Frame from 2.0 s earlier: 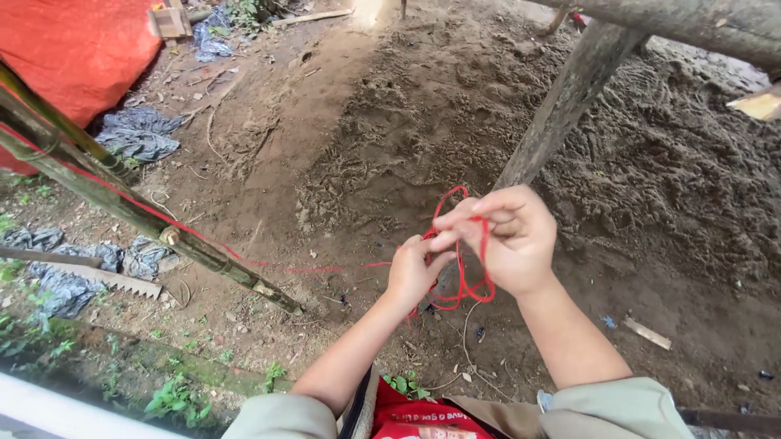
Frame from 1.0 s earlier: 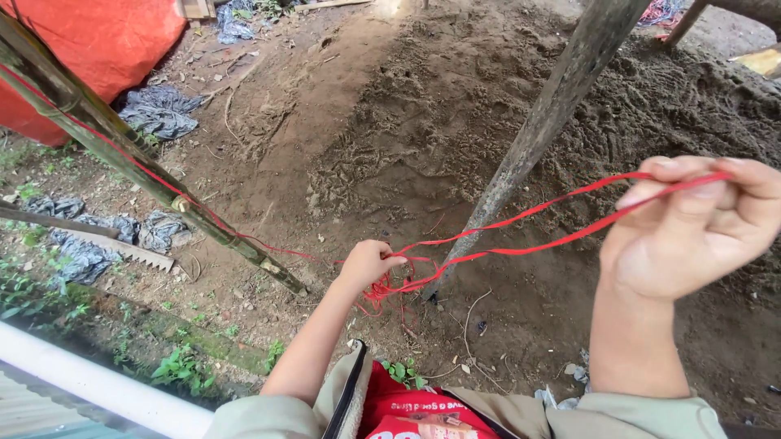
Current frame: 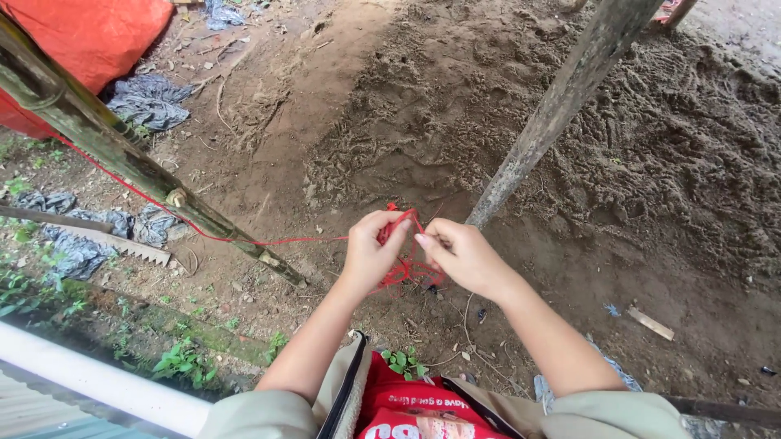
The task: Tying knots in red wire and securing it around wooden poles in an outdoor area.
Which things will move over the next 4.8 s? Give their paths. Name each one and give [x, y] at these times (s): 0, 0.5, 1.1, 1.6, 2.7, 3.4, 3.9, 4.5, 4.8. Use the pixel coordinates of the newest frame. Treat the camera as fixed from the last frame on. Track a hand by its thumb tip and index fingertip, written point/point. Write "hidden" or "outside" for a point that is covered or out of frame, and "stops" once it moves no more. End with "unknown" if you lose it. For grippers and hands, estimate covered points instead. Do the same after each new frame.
red wire: [398, 250] [398, 279] [416, 258] [392, 266] [389, 243] [369, 267] [372, 254] [358, 240] [348, 248]
left hand: [407, 223]/[410, 220] [412, 236]/[412, 236] [413, 260]/[414, 255] [401, 259]/[402, 253] [377, 233]/[366, 204] [390, 241]/[368, 202] [379, 232]/[382, 237] [369, 232]/[358, 214] [364, 245]/[378, 230]
right hand: [421, 240]/[424, 251] [495, 206]/[486, 221] [513, 173]/[494, 185] [518, 180]/[505, 190] [487, 236]/[513, 258] [406, 240]/[408, 240] [453, 182]/[452, 172] [396, 259]/[400, 251] [383, 243]/[396, 207]

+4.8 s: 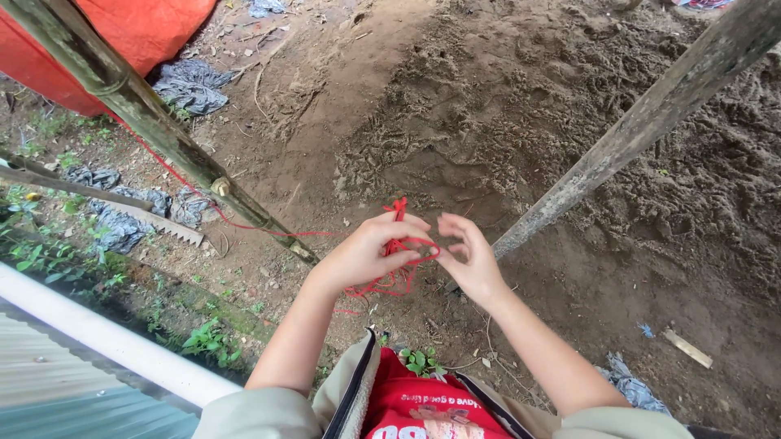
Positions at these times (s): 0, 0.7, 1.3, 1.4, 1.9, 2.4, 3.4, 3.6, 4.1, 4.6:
red wire: [395, 254] [401, 263] [415, 240] [418, 237] [397, 246] [411, 240] [576, 210] [574, 235] [570, 289] [606, 256]
left hand: [415, 253]/[431, 239] [412, 237]/[416, 197] [380, 204]/[388, 176] [383, 209]/[396, 176] [379, 213]/[402, 178] [357, 156]/[405, 79] [617, 67]/[556, 104] [651, 112]/[630, 110] [511, 245]/[577, 192] [545, 263]/[592, 190]
right hand: [429, 250]/[443, 213] [564, 204]/[551, 202] unknown

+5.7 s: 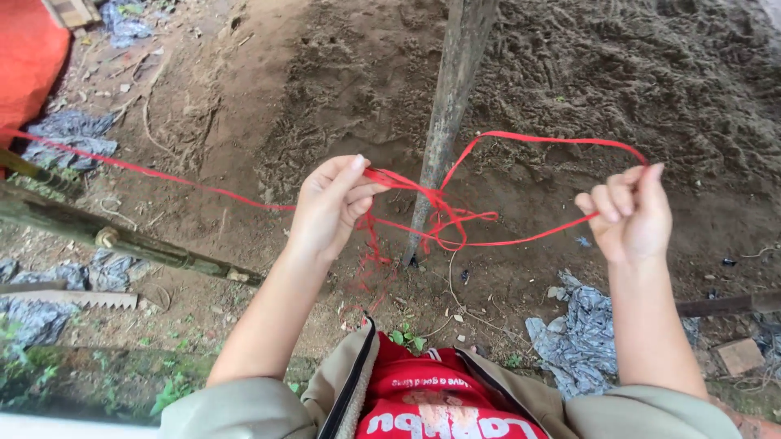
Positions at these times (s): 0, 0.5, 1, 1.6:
red wire: [433, 210] [376, 274] [403, 268] [417, 304]
left hand: [360, 165]/[367, 163] [338, 194]/[336, 187] [356, 230]/[356, 179] [399, 270]/[393, 272]
right hand: [653, 170]/[620, 185] [473, 247]/[468, 251] [404, 237]/[405, 240] [376, 142]/[348, 114]

